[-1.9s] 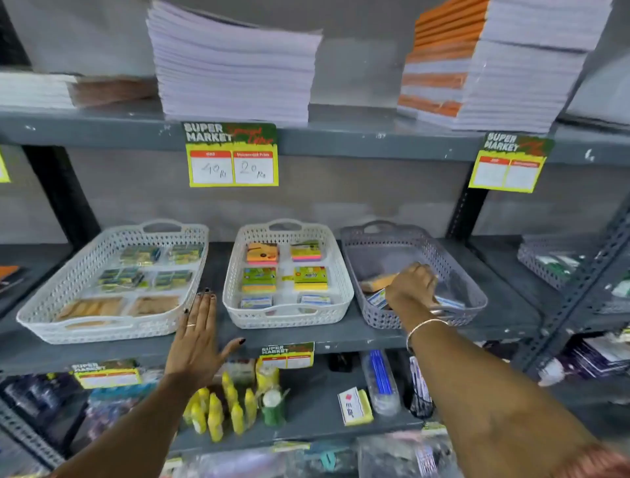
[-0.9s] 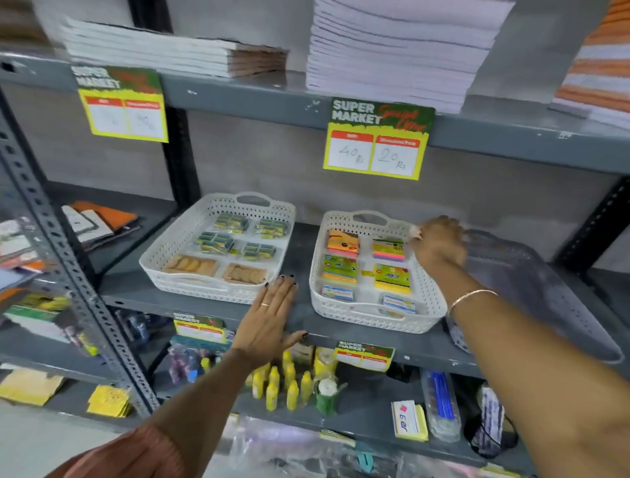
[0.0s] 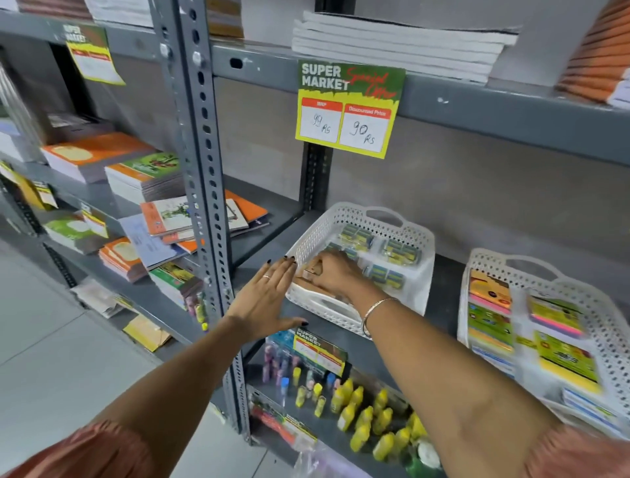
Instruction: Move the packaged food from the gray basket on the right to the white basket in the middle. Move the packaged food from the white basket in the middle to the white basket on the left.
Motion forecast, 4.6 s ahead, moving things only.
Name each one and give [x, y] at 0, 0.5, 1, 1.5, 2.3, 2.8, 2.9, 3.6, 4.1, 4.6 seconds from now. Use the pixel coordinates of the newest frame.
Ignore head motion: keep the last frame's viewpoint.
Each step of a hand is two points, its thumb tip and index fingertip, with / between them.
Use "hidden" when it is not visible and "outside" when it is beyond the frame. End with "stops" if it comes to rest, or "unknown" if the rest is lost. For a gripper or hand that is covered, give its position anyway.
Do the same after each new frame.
clear pack of dark brown round biscuits: [309, 273] [333, 275] stops
small clear box with blue-white label and pink contents: outside outside outside outside [581, 390] [594, 397] stops
clear pack of small green and blue boxes: hidden outside outside outside outside outside outside [541, 251] [375, 270] [385, 274]
left hand: [310, 318]/[293, 258] [355, 326]/[333, 269] [477, 422]/[443, 348] [483, 423]/[437, 358] [478, 417]/[432, 361] [479, 417]/[434, 358] [479, 418]/[436, 355] [429, 353]/[398, 297] [379, 335]/[357, 289] [382, 333]/[355, 291]
right hand: [308, 277]/[317, 264] [401, 251]/[411, 222] outside outside [570, 403]/[572, 372] outside outside [510, 260]/[532, 249] [371, 283]/[376, 257] [422, 261]/[431, 239]

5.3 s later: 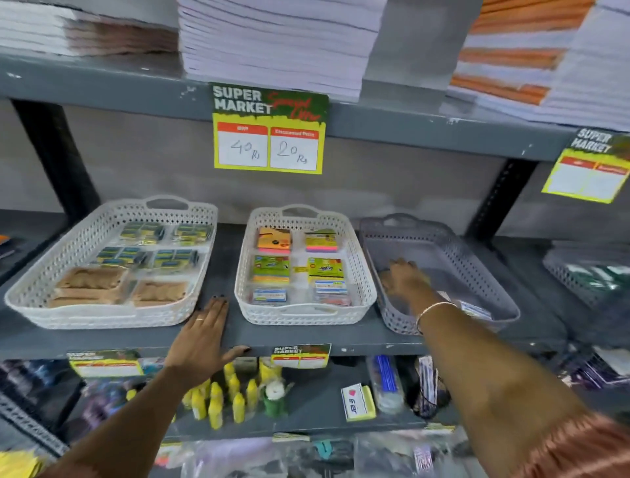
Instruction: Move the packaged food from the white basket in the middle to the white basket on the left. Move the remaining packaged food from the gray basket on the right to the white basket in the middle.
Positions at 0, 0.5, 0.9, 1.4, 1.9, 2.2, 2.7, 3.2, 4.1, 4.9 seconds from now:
clear pack of golden round biscuits: [390, 280] [388, 274] [347, 211] [166, 226] [140, 284] [155, 285] stops
pink, white and yellow flat packet: hidden hidden hidden [414, 302] [414, 302] [414, 302] [414, 301] [414, 300] [391, 256] [318, 270]
left hand: [249, 339]/[220, 308] [248, 338]/[219, 319] [249, 339]/[223, 313] [135, 307]/[99, 280] [123, 321]/[84, 277] [123, 319]/[80, 273] [240, 327]/[214, 286] [253, 341]/[220, 312] stops
right hand: [396, 280]/[393, 264] [394, 275]/[390, 261] [337, 220]/[350, 209] [160, 238]/[178, 218] [136, 295]/[149, 271] [155, 263]/[167, 243] [348, 239]/[351, 227] [416, 311]/[430, 297] [375, 257]/[405, 231] [321, 272]/[319, 236]

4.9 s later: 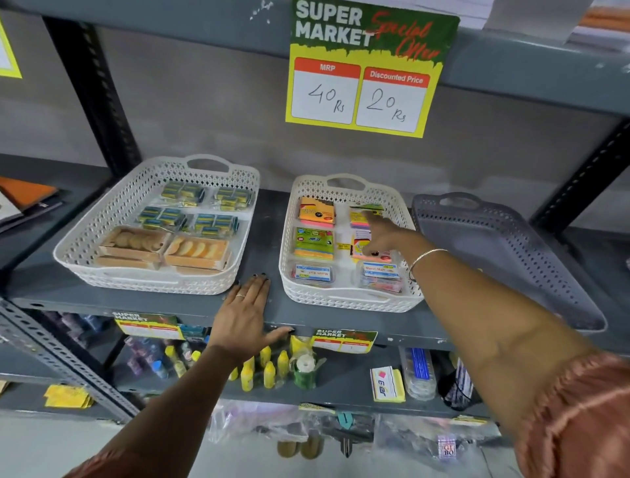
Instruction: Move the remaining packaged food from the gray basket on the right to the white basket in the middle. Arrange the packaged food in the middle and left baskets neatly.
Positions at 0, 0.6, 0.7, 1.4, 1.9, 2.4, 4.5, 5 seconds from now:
small clear box with blue-white label: hidden [488, 303] [485, 300] [312, 258] [311, 269] [315, 265] stops
left hand: [292, 318]/[259, 289] [293, 318]/[259, 288] [293, 318]/[259, 288] [292, 316]/[259, 290] [291, 318]/[258, 292] [321, 265]/[305, 227] unknown
right hand: [368, 251]/[367, 211] [492, 315]/[500, 303] [494, 317]/[502, 306] [309, 256]/[319, 248] [291, 276]/[301, 268] [363, 272]/[364, 242] [195, 260]/[201, 232] [192, 270]/[196, 238]

